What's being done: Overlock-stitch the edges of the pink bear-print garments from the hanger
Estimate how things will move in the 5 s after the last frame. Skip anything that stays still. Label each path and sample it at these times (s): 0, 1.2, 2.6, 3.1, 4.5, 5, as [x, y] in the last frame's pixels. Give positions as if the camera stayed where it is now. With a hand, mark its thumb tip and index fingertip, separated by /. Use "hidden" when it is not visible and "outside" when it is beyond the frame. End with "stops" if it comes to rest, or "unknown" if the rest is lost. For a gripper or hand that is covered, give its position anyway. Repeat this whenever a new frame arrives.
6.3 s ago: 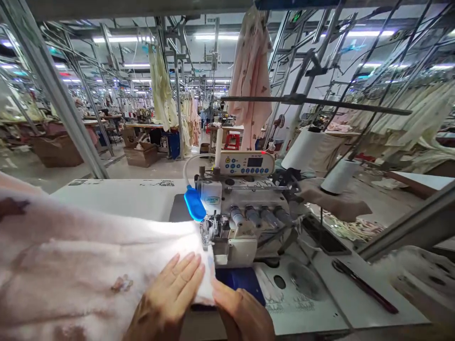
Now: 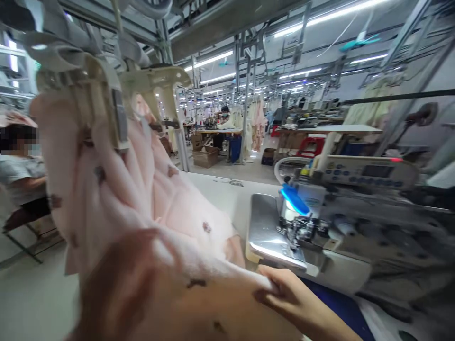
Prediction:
pink bear-print garment: [160, 270] [203, 228] [211, 234] [213, 232] [222, 249] [222, 246]
right hand: [253, 288]/[268, 298] [302, 264]/[298, 261] [308, 272]/[303, 271] [304, 261]/[296, 243] unknown

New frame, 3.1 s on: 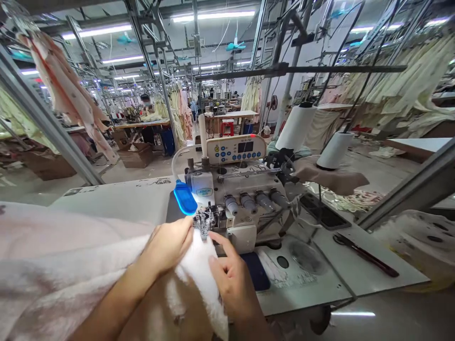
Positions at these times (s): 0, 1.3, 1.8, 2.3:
pink bear-print garment: [96, 289] [96, 323] [92, 322] [102, 298]
left hand: [189, 227]/[189, 235] outside outside [210, 304]/[207, 263]

